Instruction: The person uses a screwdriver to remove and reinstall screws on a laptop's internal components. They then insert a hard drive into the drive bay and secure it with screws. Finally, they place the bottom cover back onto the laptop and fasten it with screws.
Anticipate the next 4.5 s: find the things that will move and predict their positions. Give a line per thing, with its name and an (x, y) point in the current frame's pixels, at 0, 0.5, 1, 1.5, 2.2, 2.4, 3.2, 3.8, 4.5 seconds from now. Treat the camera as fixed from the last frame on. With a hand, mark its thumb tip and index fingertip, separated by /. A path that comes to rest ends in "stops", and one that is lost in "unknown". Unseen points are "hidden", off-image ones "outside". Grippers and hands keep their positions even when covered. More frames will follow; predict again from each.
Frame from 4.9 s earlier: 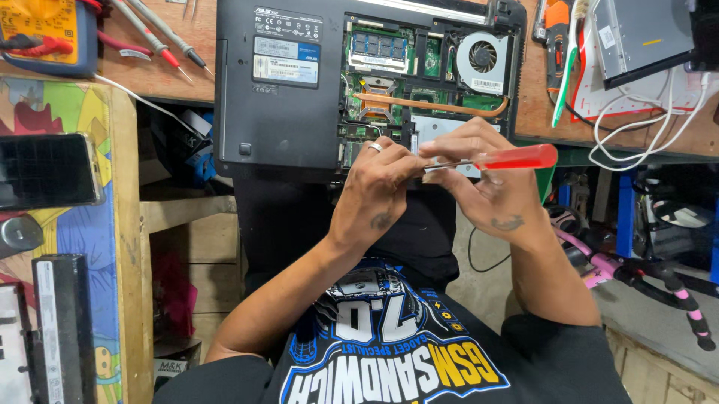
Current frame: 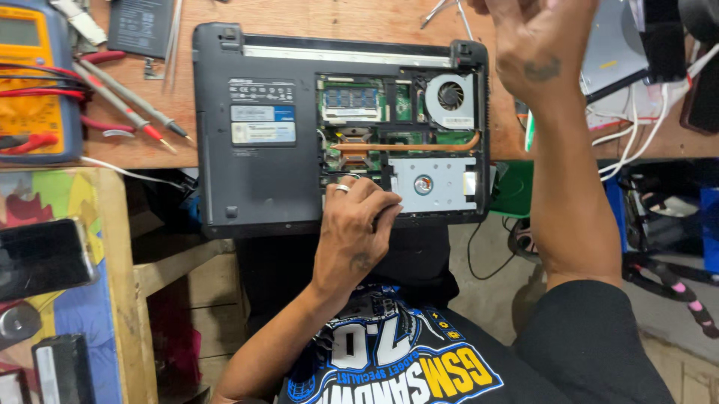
red-handled screwdriver: hidden (610, 136) (589, 150) (587, 150) (602, 169) (602, 172) (651, 166) (583, 154) (574, 146)
left hand: (400, 206)/(399, 202) (452, 223)/(464, 190) (446, 221)/(461, 193) (449, 221)/(460, 192) (466, 177)/(468, 157) (468, 175)/(468, 166) (470, 173)/(475, 166) (456, 178)/(469, 148) (453, 180)/(470, 149)
right hand: outside (539, 132)/(551, 132) (526, 152)/(531, 150) (525, 148)/(535, 148) (535, 166)/(550, 165) (536, 169)/(548, 164) (551, 166)/(570, 161) (515, 153)/(520, 149) (508, 147)/(520, 144)

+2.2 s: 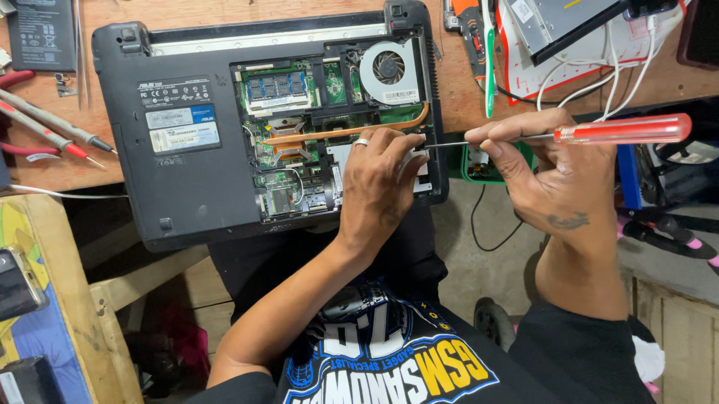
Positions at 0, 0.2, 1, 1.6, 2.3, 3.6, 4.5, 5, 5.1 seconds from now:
red-handled screwdriver: (558, 135) (558, 138) (610, 126) (541, 119) (529, 112) (511, 103) (507, 90) (497, 92) (495, 87)
left hand: (422, 158)/(420, 136) (423, 156)/(421, 146) (424, 154)/(426, 145) (412, 160)/(420, 126) (410, 163)/(421, 127) (423, 143)/(440, 127) (430, 133)/(444, 121) stops
right hand: (486, 140)/(502, 136) (487, 143)/(499, 135) (501, 138)/(521, 129) (466, 127)/(473, 121) (459, 121)/(471, 116) (445, 117)/(451, 109) (448, 107)/(462, 102) (452, 106)/(465, 113) (453, 106)/(475, 108)

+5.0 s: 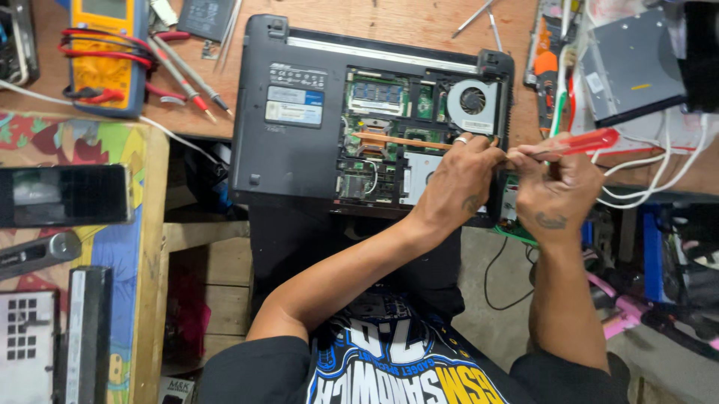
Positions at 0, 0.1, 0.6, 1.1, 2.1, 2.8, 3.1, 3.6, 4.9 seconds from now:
red-handled screwdriver: (559, 147) (559, 142) (572, 159) (510, 181) (599, 178) (541, 179) (526, 181) (579, 141) (563, 98)
black vented laptop bottom cover: (27, 348) (27, 348) (27, 348) outside outside outside (452, 150) (484, 110) (463, 83)
left hand: (487, 168)/(503, 161) (488, 171)/(503, 165) (429, 194)/(428, 164) (35, 325)/(11, 316) outside (86, 301)/(80, 279) (270, 180)/(269, 144) (339, 113)/(341, 103) (367, 134)/(324, 88)
right hand: (516, 150)/(526, 158) (517, 150)/(536, 156) (532, 161)/(543, 164) (468, 186)/(486, 176) (523, 184)/(535, 175) (503, 221)/(479, 203) (526, 210)/(490, 158) (529, 153)/(526, 157) (531, 105)/(544, 100)

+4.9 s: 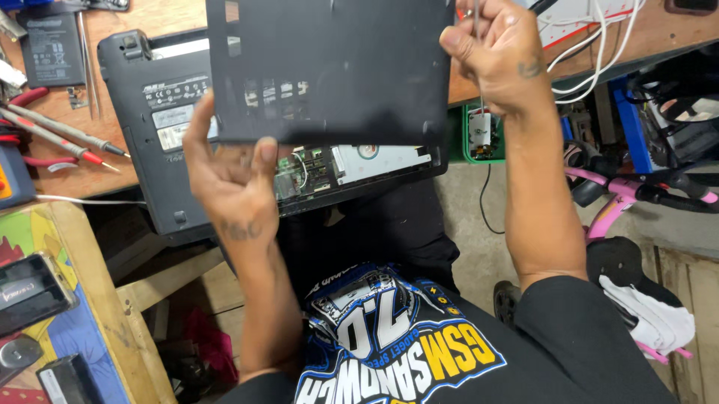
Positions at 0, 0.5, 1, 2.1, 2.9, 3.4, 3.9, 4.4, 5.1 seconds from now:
red-handled screwdriver: (476, 17) (429, 50) (399, 12) (430, 37) (448, 10) outside (411, 9) (414, 69) (452, 90)
black vented laptop bottom cover: (331, 56) (329, 123) (277, 99) (315, 95) (139, 156) (160, 160) (183, 128) (296, 125) (341, 123)
left hand: (271, 142)/(209, 107) (285, 219)/(243, 195) (248, 209)/(193, 191) (275, 196)/(224, 173) (128, 251)/(133, 229) (151, 242)/(161, 228) (163, 233)/(181, 210) (222, 219)/(257, 203) (272, 214)/(264, 181)
right hand: (444, 38)/(459, 26) (416, 99)/(426, 79) (402, 51)/(398, 34) (406, 60)/(423, 60) outside outside (405, 39)/(403, 45) (408, 119)/(407, 89) (443, 137)/(445, 112)

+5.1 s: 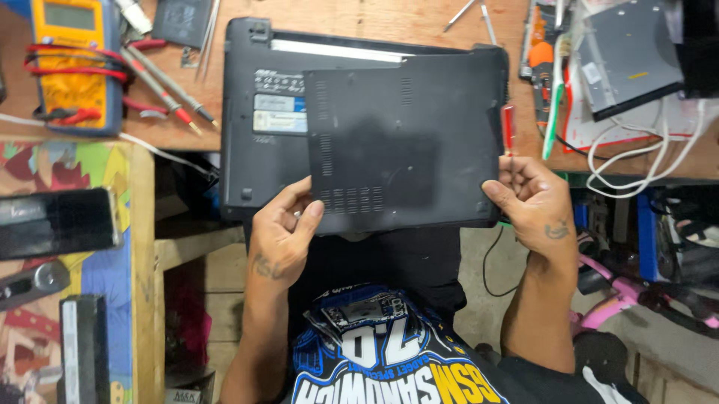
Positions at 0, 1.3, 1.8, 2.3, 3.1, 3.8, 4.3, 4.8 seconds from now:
red-handled screwdriver: (508, 146) (500, 106) (434, 179) (512, 115) (556, 124) (648, 93) outside outside
black vented laptop bottom cover: (404, 144) (411, 158) (418, 183) (414, 187) (419, 184) (338, 136) (331, 125) (333, 124)
left hand: (320, 204)/(320, 173) (323, 212)/(327, 181) (325, 221)/(336, 196) (326, 225)/(336, 201) (332, 221)/(341, 196) (262, 205)/(261, 177) (281, 195)/(248, 157) (291, 207)/(250, 164)
right hand: (488, 184)/(494, 162) (511, 121)/(517, 108) (453, 184)/(452, 167) (521, 129)/(534, 127) (555, 141)/(560, 139) (608, 76)/(639, 85) outside outside

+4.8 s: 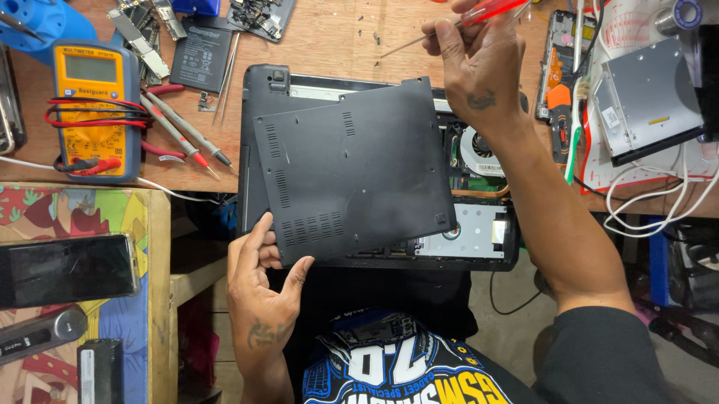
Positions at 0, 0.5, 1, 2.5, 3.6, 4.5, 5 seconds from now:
red-handled screwdriver: (461, 22) (464, 3) (485, 5) (512, 12) (632, 97) (512, 114) hidden
black vented laptop bottom cover: (354, 171) (353, 170) (353, 168) (364, 187) stops
left hand: (312, 258)/(270, 215) (309, 257)/(269, 216) (311, 255)/(270, 214) (302, 259)/(267, 226) (442, 106)/(450, 96) (473, 135)/(468, 138) (325, 102)/(326, 139)
right hand: (447, 24)/(461, 11) outside outside (499, 4)/(496, 6) (593, 96)/(580, 93) (478, 119)/(486, 127) (463, 64)/(452, 69)

